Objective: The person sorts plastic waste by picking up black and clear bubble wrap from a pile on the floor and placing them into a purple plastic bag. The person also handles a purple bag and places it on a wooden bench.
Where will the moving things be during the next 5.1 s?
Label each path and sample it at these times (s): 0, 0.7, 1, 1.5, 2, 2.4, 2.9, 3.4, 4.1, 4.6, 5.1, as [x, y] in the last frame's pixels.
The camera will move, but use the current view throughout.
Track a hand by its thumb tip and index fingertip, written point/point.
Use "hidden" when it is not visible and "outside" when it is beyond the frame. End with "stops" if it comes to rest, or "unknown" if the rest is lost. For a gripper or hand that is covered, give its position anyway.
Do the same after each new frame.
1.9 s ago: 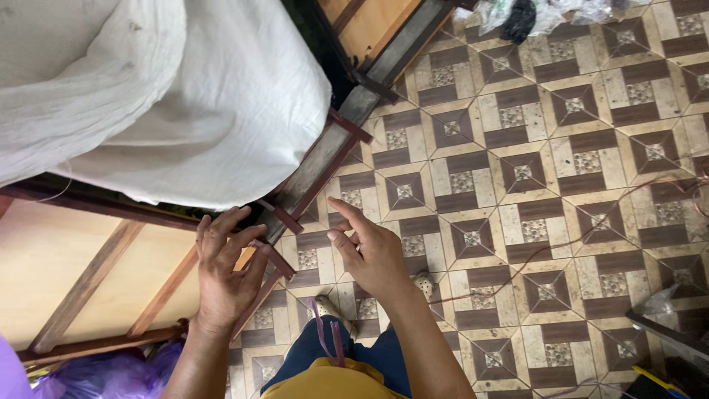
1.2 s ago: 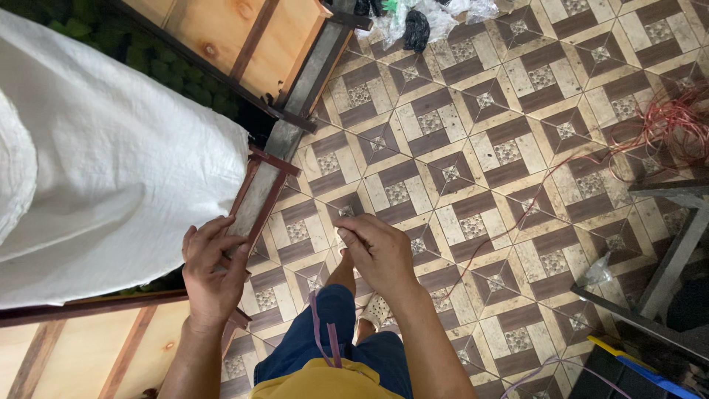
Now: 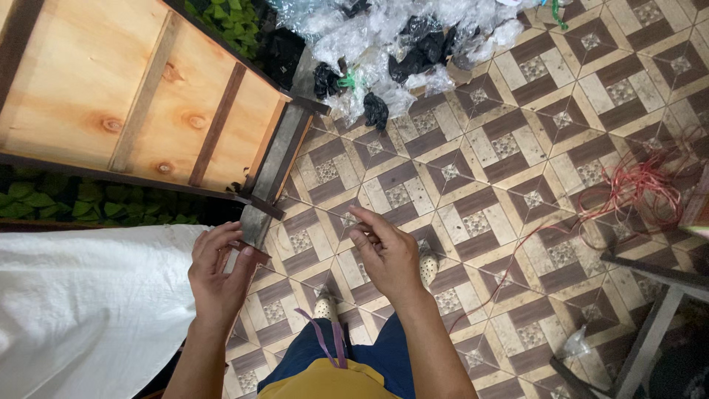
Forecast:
large crumpled black plastic wrap: [418, 57] [418, 57] [418, 57] [418, 57] [418, 57] [418, 57] [418, 57] [421, 69] [389, 64] [404, 54] [384, 75]
left hand: [249, 249]/[243, 241] [333, 169]/[328, 163] [350, 103]/[347, 96] [344, 27]/[341, 18] [363, 15]/[360, 7] [405, 5]/outside [391, 69]/[388, 63] [397, 92]/[394, 88] [397, 74]/[388, 75] [428, 73]/[409, 59] [396, 85]/[380, 79]
right hand: [351, 231]/[351, 211] [449, 132]/[443, 118] [467, 75]/[462, 64] outside outside outside [437, 66]/[438, 54] [432, 68]/[438, 60] [420, 64]/[411, 52] [419, 62]/[409, 48] [414, 68]/[409, 65]

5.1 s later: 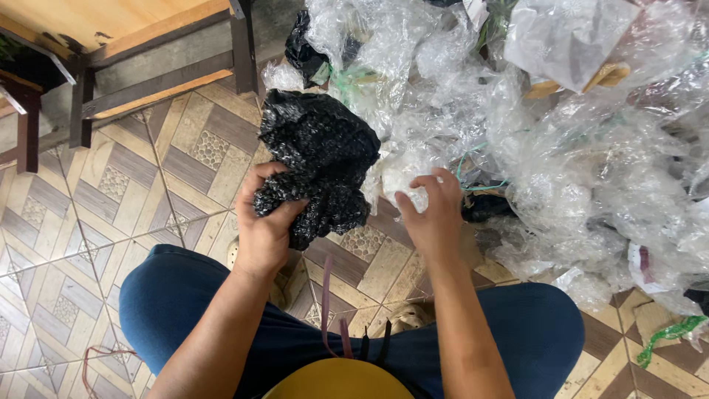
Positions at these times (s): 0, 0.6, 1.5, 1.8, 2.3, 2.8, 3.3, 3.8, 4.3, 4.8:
large crumpled black plastic wrap: [317, 164] [336, 181] [327, 231] [207, 353] hidden hidden hidden hidden hidden hidden
crumpled clear plastic wrap: [410, 175] [410, 175] [377, 197] [290, 285] hidden hidden hidden hidden hidden hidden
left hand: [303, 205]/[287, 171] [326, 216]/[309, 148] [331, 267]/[343, 171] [272, 374]/[319, 273] unknown
right hand: [394, 194]/[404, 176] [419, 209]/[430, 200] [403, 234]/[439, 225] [242, 387]/[300, 217] unknown

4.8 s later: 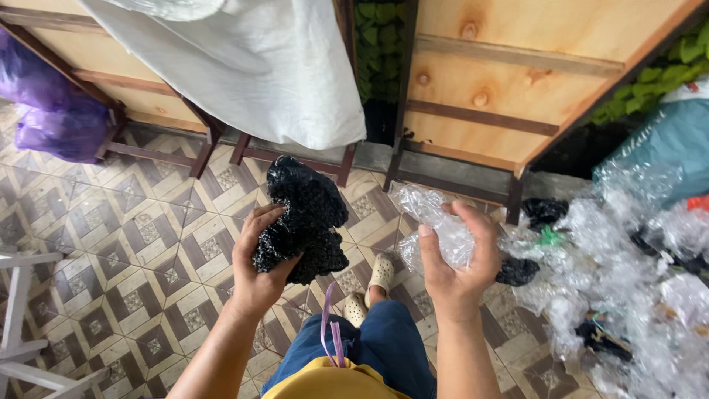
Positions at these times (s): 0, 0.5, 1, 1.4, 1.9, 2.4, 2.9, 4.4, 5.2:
large crumpled black plastic wrap: [301, 219] [230, 181] [125, 157] [110, 128] [19, 54] outside outside hidden hidden
crumpled clear plastic wrap: [434, 227] [324, 161] [180, 162] [155, 116] [114, 77] [5, 60] [11, 33] outside outside
left hand: [298, 250]/[279, 201] [233, 217]/[172, 158] [133, 190]/[76, 126] [109, 157]/[32, 86] [17, 81]/outside outside outside [8, 65]/[11, 50] outside
right hand: [422, 225]/[464, 200] [322, 169]/[378, 127] [204, 171]/[211, 143] [178, 131]/[178, 92] [135, 95]/[140, 61] [41, 88]/[28, 34] [4, 36]/outside outside outside

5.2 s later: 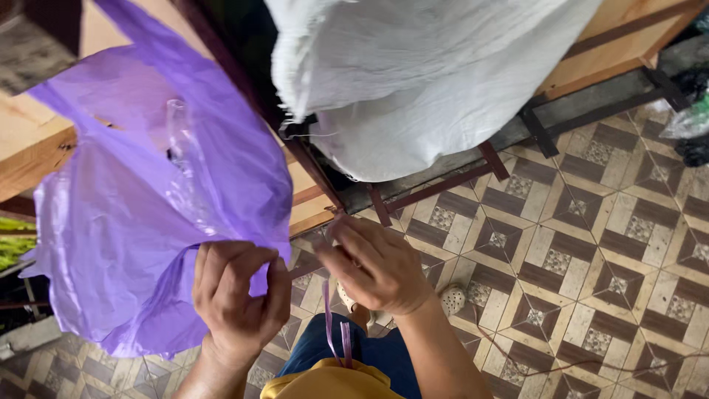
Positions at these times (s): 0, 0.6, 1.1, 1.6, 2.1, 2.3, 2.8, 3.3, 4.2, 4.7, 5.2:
left hand: [276, 256]/[271, 251] [554, 278]/[578, 262] [693, 279]/[707, 268] outside outside outside outside outside outside outside outside
right hand: [319, 255]/[313, 240] [654, 329]/[696, 328] outside outside outside outside outside outside outside outside [691, 171]/[686, 160]

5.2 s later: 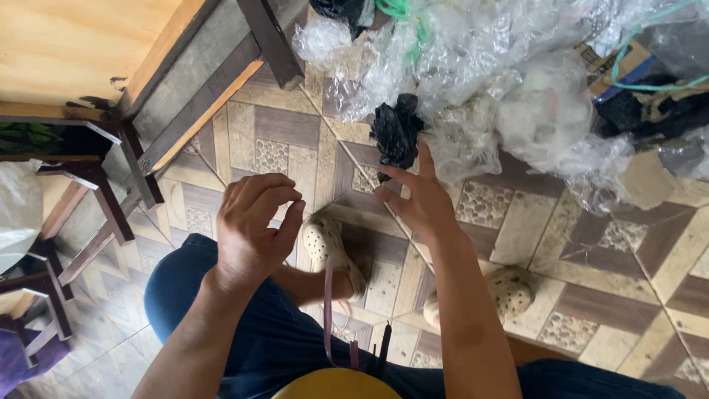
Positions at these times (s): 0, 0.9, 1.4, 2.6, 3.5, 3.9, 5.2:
small crumpled black plastic bag: [397, 133] [339, 135] [338, 138] hidden hidden hidden hidden
crumpled translucent whitish plastic bag: [460, 139] [454, 127] [443, 149] hidden hidden hidden hidden
left hand: [298, 200]/[295, 196] [323, 133]/[322, 104] [333, 121]/[332, 103] unknown
right hand: [378, 193]/[384, 165] [448, 156]/[434, 110] [455, 159]/[455, 139] unknown

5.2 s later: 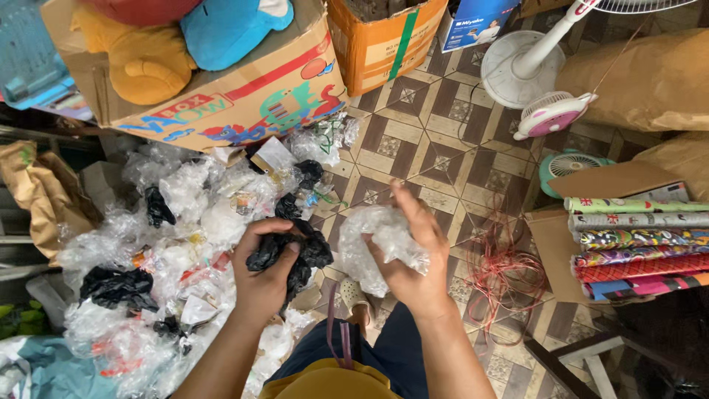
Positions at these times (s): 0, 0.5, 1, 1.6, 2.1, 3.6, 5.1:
small crumpled black plastic bag: [292, 255] [395, 135] [523, 26] outside outside outside outside
crumpled translucent whitish plastic bag: [377, 246] [518, 99] outside outside outside outside outside
left hand: [294, 244]/[287, 229] [398, 129]/[383, 89] [526, 25]/outside outside outside outside outside
right hand: [367, 239]/[393, 189] [492, 106]/[558, 10] [608, 1]/outside outside outside outside outside

